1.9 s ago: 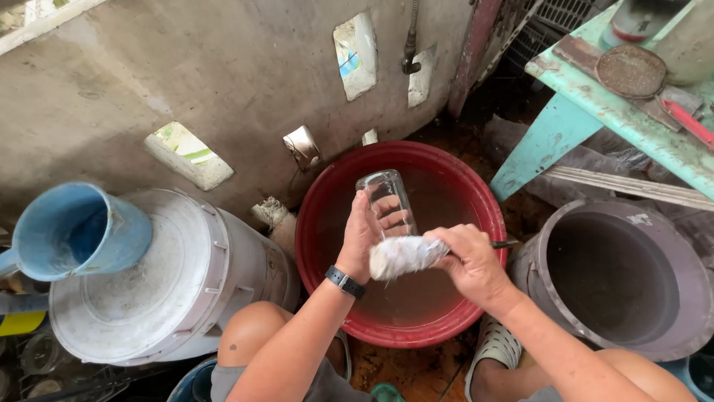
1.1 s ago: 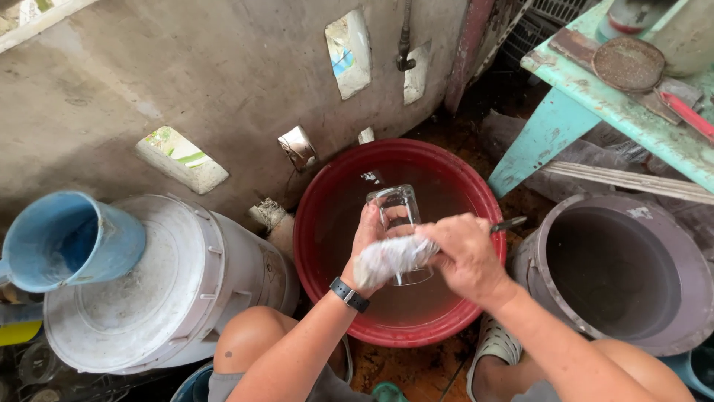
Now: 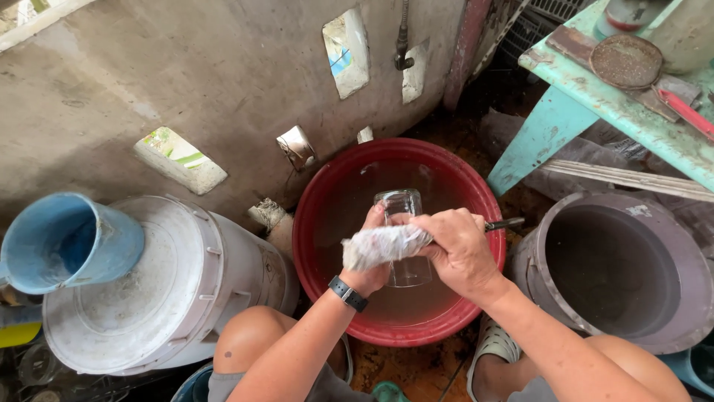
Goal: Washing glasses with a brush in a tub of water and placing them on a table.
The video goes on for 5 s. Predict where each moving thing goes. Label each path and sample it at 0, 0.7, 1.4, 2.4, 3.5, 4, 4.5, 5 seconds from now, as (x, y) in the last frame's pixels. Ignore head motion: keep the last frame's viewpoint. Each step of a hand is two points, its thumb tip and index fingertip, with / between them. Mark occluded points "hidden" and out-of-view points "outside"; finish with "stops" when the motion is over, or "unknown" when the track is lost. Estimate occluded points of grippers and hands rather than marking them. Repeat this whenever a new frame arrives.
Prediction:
clear drinking glass: (404, 238) (395, 226) (378, 216) (385, 219) (402, 242) (395, 227) (379, 215) (376, 207)
cloth-wrapped bottle brush: (411, 239) (433, 226) (450, 220) (430, 237) (430, 225) (445, 206) (443, 229) (422, 251)
left hand: (380, 205)/(391, 199) (369, 198)/(380, 188) (355, 194)/(369, 185) (356, 196)/(372, 179) (381, 204)/(399, 197) (365, 197)/(382, 189) (342, 190)/(365, 181) (343, 190)/(367, 179)
right hand: (410, 255)/(412, 223) (421, 240)/(427, 211) (448, 233)/(451, 205) (425, 249)/(429, 218) (426, 236)/(428, 208) (442, 220)/(447, 192) (435, 245)/(438, 215) (423, 266)/(419, 230)

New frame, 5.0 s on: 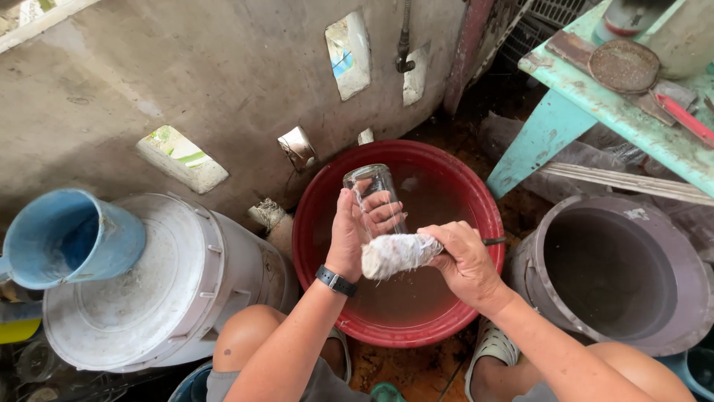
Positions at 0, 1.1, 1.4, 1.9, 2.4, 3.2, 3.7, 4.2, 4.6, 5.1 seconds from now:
clear drinking glass: (376, 207) (407, 240) (413, 248) (391, 217) (363, 205) (357, 204) (352, 203) (367, 217) (368, 203) (350, 199)
cloth-wrapped bottle brush: (422, 250) (415, 228) (436, 205) (411, 255) (439, 224) (406, 239) (417, 227) (395, 251) (391, 236) (389, 237)
left hand: (344, 189)/(368, 179) (388, 208)/(393, 197) (391, 214)/(401, 205) (375, 199)/(384, 193) (334, 184)/(352, 174) (320, 193)/(328, 195) (322, 192)/(326, 186) (334, 206)/(377, 193) (325, 196)/(349, 174) (322, 189)/(345, 176)
right hand: (423, 265)/(419, 230) (413, 242)/(417, 212) (428, 218)/(437, 192) (412, 272)/(409, 235) (428, 235)/(430, 209) (418, 263)/(416, 224) (446, 253)/(439, 228) (415, 270)/(398, 273) (411, 263)/(400, 245) unknown

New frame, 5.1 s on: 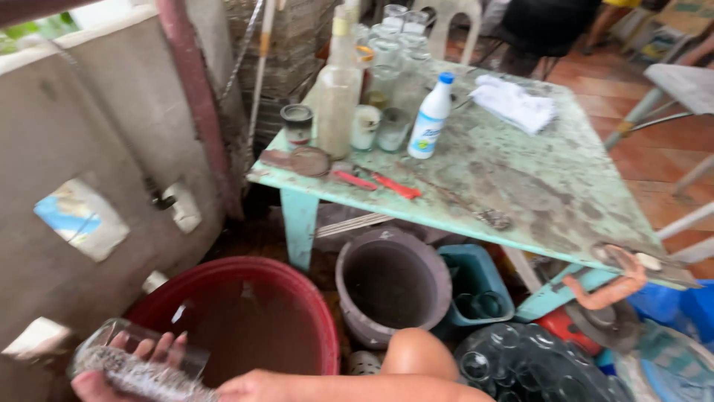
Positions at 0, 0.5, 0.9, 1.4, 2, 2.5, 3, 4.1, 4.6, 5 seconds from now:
clear drinking glass: (139, 360) (150, 351) (158, 357) (148, 360) (131, 359) (157, 348) (119, 367) outside (176, 366) (133, 332)
cloth-wrapped bottle brush: (198, 371) (195, 375) (200, 390) (197, 388) (204, 355) (208, 343) (262, 342) (266, 333) (290, 342) (260, 324)
left hand: (91, 373)/(122, 339) (105, 365)/(145, 333) (74, 382)/(134, 337) (71, 377)/(126, 337) (55, 381)/(100, 343) (92, 366)/(130, 333) (88, 362)/(78, 377) outside (151, 355)/(121, 392) (133, 317)/(83, 327)

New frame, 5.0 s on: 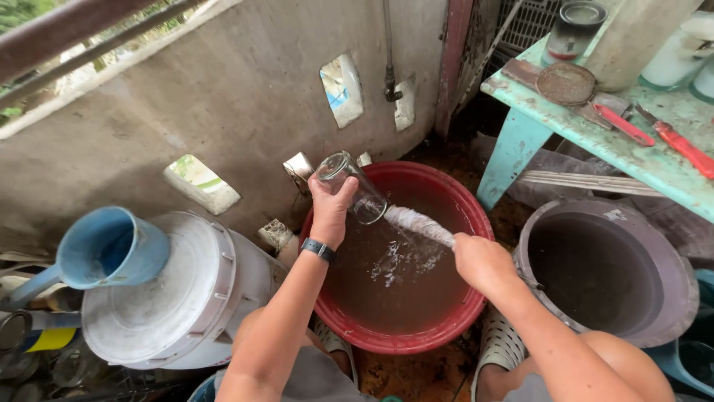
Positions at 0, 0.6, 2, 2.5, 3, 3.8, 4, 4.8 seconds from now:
clear drinking glass: (353, 189) (349, 189) (359, 201) (352, 204) (349, 205) (351, 196) stops
cloth-wrapped bottle brush: (437, 233) (426, 231) (380, 242) (374, 247) (372, 249) (390, 217) (371, 250) (388, 221)
left hand: (357, 177)/(328, 169) (326, 176)/(332, 179) (329, 184)/(346, 180) (310, 187)/(336, 181) (308, 185)/(338, 185) (304, 186)/(330, 174) (303, 184)/(332, 175) (311, 192)/(336, 182)
right hand: (460, 247)/(459, 253) (450, 249)/(452, 238) (396, 255)/(386, 255) (393, 260)/(381, 261) (390, 264)/(378, 266) (407, 243)/(407, 224) (389, 267)/(375, 269) (409, 243)/(410, 225)

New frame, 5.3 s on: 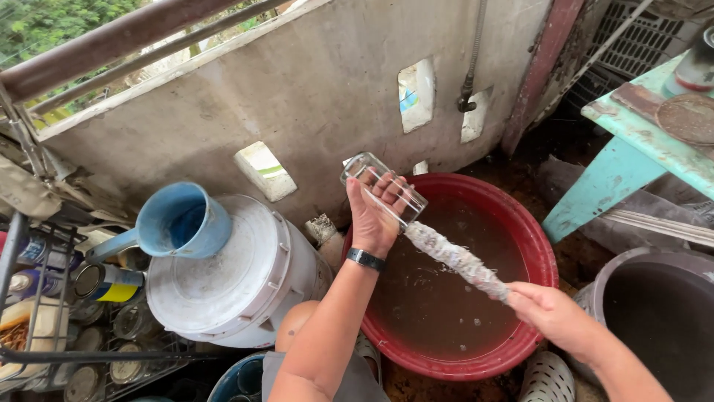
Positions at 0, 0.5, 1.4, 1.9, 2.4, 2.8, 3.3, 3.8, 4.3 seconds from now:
clear drinking glass: (384, 192) (429, 217) (460, 227) (466, 239) (449, 245) (457, 254) (599, 262) outside (700, 340)
cloth-wrapped bottle brush: (477, 274) (491, 236) (638, 275) (625, 316) stops
left hand: (351, 181)/(373, 174) (421, 199)/(420, 182) (470, 259)/(448, 202) (481, 269)/(460, 213) (446, 219)/(449, 211) (450, 221)/(461, 213) (437, 220)/(434, 197) (411, 224)/(406, 199) (419, 214)/(409, 199)
right hand: (506, 297)/(493, 302) (520, 270)/(521, 250) (678, 306)/(670, 295) (640, 351)/(646, 340) (597, 274)/(598, 255) (457, 224)/(486, 209) (634, 241)/(626, 248) outside outside/(711, 337)

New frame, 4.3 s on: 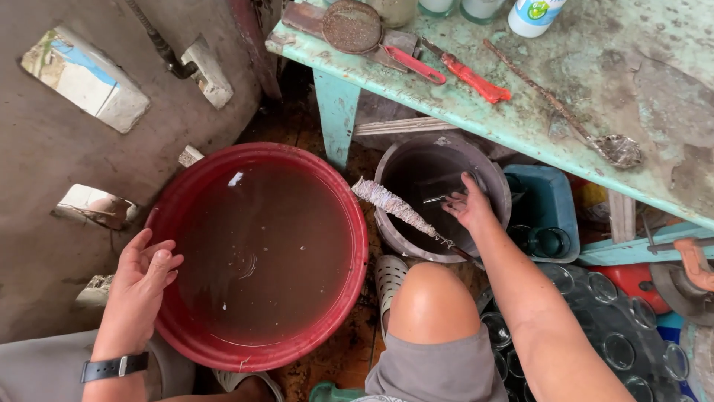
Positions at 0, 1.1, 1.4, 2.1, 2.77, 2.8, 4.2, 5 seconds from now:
clear drinking glass: (455, 192) (439, 204) (466, 194) (526, 217) (520, 229) (519, 228) (568, 344) (571, 341)
left hand: (162, 249)/(149, 231) (169, 275)/(159, 246) (177, 298)/(161, 264) (162, 317)/(147, 284) (167, 319)/(153, 284) (168, 317)/(153, 282) (194, 313)/(180, 279) (195, 317)/(182, 281)
right hand: (464, 173)/(460, 185) (449, 182)/(459, 191) (459, 187)/(487, 175) (525, 204)/(564, 190) (504, 222)/(541, 194) (508, 222)/(546, 194) (553, 339)/(589, 325) (559, 333)/(597, 324)

